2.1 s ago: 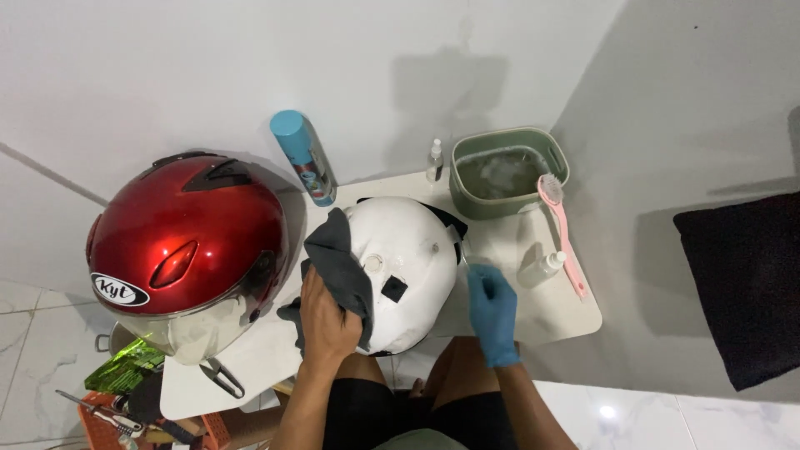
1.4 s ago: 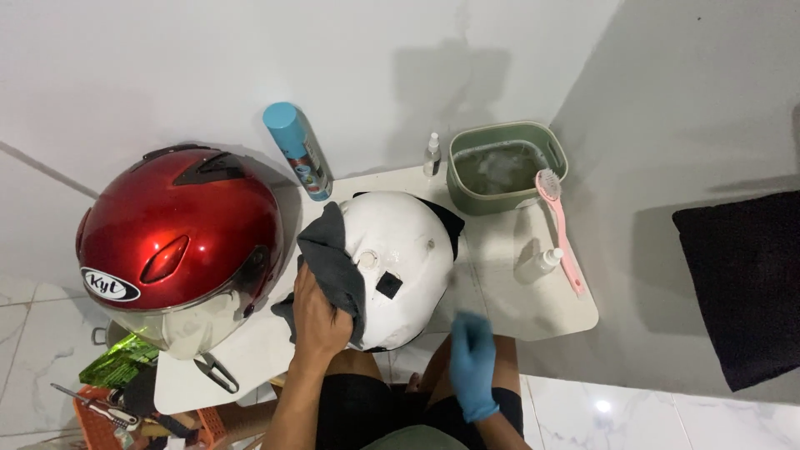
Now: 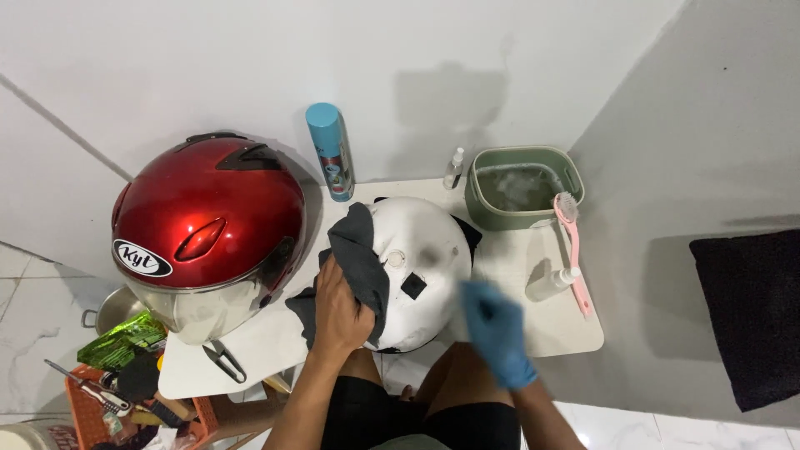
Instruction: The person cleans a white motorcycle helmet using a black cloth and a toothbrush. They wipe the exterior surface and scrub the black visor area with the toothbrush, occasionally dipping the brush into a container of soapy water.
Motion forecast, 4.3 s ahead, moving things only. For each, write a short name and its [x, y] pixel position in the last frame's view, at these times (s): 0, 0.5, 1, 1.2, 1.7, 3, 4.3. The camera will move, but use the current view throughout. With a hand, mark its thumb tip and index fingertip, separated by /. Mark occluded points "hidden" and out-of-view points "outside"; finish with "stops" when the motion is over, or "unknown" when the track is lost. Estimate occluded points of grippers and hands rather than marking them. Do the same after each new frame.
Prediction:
clear toothbrush: [451, 275] [473, 242] [444, 256] [459, 221] [449, 212] [470, 273] [450, 279]
right hand: [465, 295]/[464, 297] [487, 261]/[484, 266] [457, 276]/[453, 271] [471, 239]/[470, 237] [452, 227]/[456, 220] [484, 300]/[476, 287] [460, 306]/[461, 295]

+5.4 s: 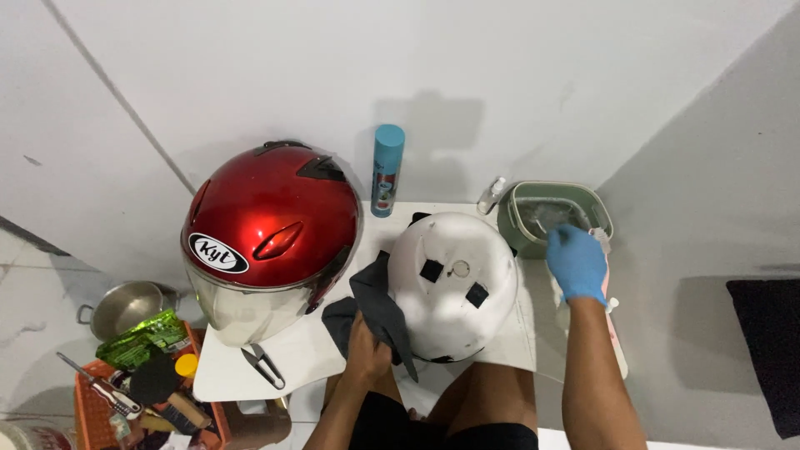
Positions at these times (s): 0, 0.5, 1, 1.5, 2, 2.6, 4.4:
white helmet liner with black trim: [452, 285] [453, 286] [457, 284] [457, 282] [457, 281] [457, 281] [469, 274]
clear toothbrush: [545, 231] [517, 253] [491, 283] [494, 300] [496, 281] [502, 276] hidden
left hand: [381, 333]/[391, 324] [384, 330]/[388, 307] [388, 331]/[395, 332] [388, 331]/[394, 330] [387, 333]/[394, 329] [386, 327]/[393, 315] [416, 332]/[416, 303]
right hand: [557, 235]/[554, 248] [534, 272]/[531, 269] [506, 301]/[502, 292] [511, 313]/[503, 303] [513, 297]/[507, 292] [526, 297]/[518, 291] [362, 343]/[435, 301]

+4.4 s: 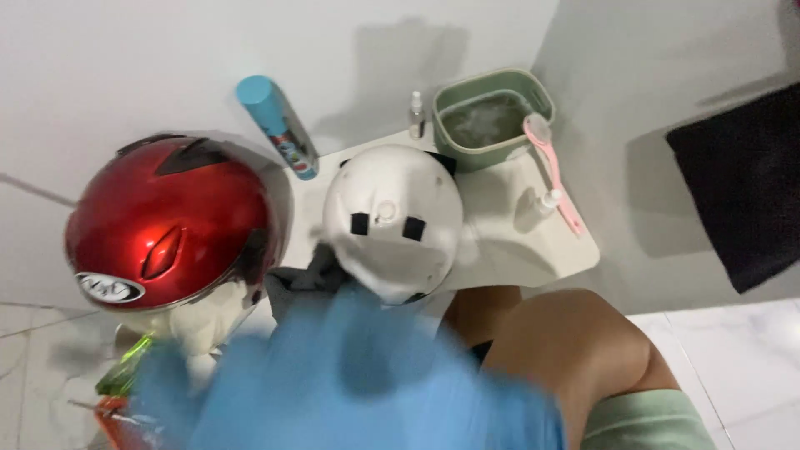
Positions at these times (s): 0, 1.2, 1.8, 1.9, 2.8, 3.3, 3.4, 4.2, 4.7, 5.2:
white helmet liner with black trim: [392, 222] [384, 228] [391, 214] [391, 216] [385, 229] [382, 227] [379, 230] [408, 253] [422, 230] [409, 233]
dark grey cloth: [306, 281] [381, 249] [377, 264] [374, 248] [377, 248] [362, 256] [365, 260] [356, 293] [365, 263] [294, 340]
clear toothbrush: hidden [391, 133] [408, 118] [415, 112] [434, 106] [419, 109] [415, 123] [439, 152] [443, 156] [454, 164]
left hand: [351, 299]/[344, 270] [389, 221]/[384, 210] [384, 279]/[366, 247] [417, 244]/[402, 213] [318, 196]/[329, 195] [415, 261]/[391, 242] [414, 271]/[386, 250] [375, 317]/[371, 293] [362, 239]/[344, 210] [303, 356]/[280, 335]
right hand: outside/[128, 347] [410, 157]/[403, 154] [422, 148]/[412, 145] [427, 143]/[416, 147] [433, 142]/[420, 147] [423, 150]/[410, 155] [411, 162]/[405, 172] [443, 185]/[422, 182] [457, 190]/[444, 180] [459, 194]/[445, 180]

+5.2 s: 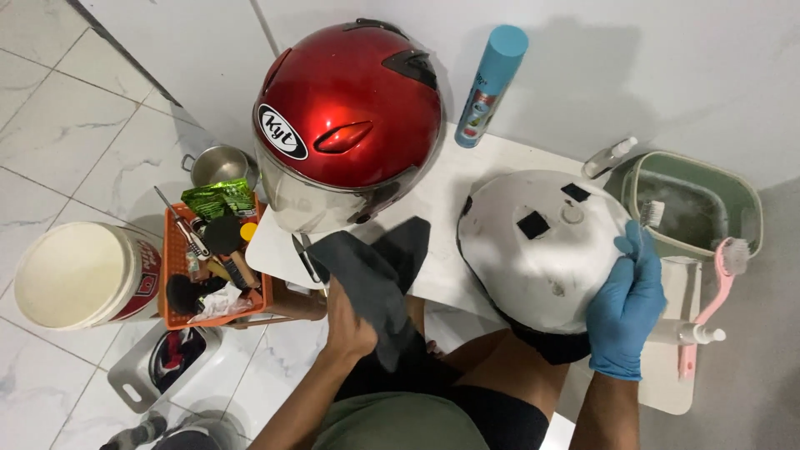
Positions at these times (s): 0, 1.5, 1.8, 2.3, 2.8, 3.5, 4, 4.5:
white helmet liner with black trim: [545, 259] [522, 243] [525, 246] [547, 254] [547, 257] [531, 250] [529, 238] [528, 253]
dark grey cloth: [372, 275] [464, 266] [471, 265] [541, 323] [521, 319] [526, 245] [498, 320] [429, 241]
clear toothbrush: [648, 229] [623, 208] [621, 208] [718, 290] outside [761, 258] [758, 255] [645, 202]
left hand: [372, 293]/[364, 262] [507, 311]/[488, 302] [517, 310]/[506, 312] [595, 401]/[618, 356] [554, 361]/[577, 323] [592, 275]/[610, 243] [523, 339]/[538, 346] [414, 254]/[425, 231]
right hand: [628, 259]/[623, 237] [600, 244]/[592, 227] [598, 247]/[588, 227] [650, 272]/[648, 230] outside [687, 271]/[691, 247] [696, 276]/[688, 246] [624, 242]/[615, 218]

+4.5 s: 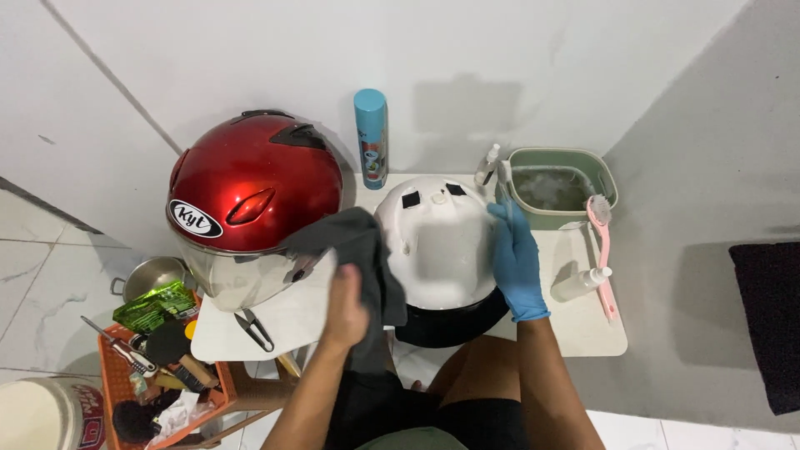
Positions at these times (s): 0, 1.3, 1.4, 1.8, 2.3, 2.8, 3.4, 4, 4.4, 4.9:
white helmet liner with black trim: [440, 256] [440, 260] [439, 259] [438, 255] [438, 251] [437, 250] [453, 232] [439, 212] [435, 226] [443, 223]
dark grey cloth: [360, 275] [392, 247] [395, 244] [393, 230] [394, 219] [395, 224] [396, 213] [433, 139] [430, 140] [438, 142]
clear toothbrush: [505, 188] [518, 227] [510, 236] [508, 267] [502, 282] [500, 265] [498, 227] [482, 224] [471, 248] [539, 224]
left hand: [351, 291]/[353, 267] [421, 271]/[425, 249] [429, 260]/[427, 247] [431, 232]/[410, 252] [423, 221]/[423, 199] [425, 218]/[417, 211] [430, 164]/[430, 159] [469, 153]/[437, 143] [473, 158]/[430, 146] [483, 157]/[436, 145]
right hand: [502, 222]/[492, 207] [508, 257]/[508, 233] [503, 262]/[503, 238] [519, 300]/[511, 292] [506, 307]/[501, 304] [487, 285]/[494, 274] [475, 256]/[512, 233] [461, 245]/[491, 209] [475, 262]/[490, 228] [532, 252]/[532, 242]

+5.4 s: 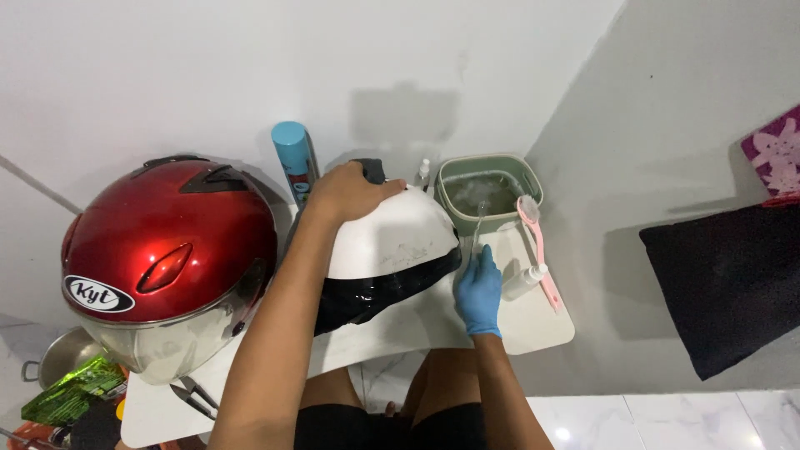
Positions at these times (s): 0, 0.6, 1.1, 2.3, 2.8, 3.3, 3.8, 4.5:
clear toothbrush: [478, 229] [472, 238] [472, 238] [472, 238] [472, 238] [480, 230] [413, 289] [421, 266]
white pump spray bottle: [524, 281] [535, 275] [451, 284] [536, 263] [523, 282] [524, 274] stops
left hand: [415, 185]/[363, 174] [411, 186]/[363, 177] [405, 186]/[364, 177] [403, 182]/[366, 176] [409, 182]/[365, 173] [407, 181]/[364, 173] [406, 179]/[363, 171] [400, 172]/[362, 170]
right hand: [473, 263]/[485, 247] [517, 271]/[559, 253] [437, 289]/[450, 262] [523, 255]/[535, 246] [506, 262]/[531, 254] [478, 253]/[481, 246] [442, 299]/[437, 303] [435, 285]/[432, 290]

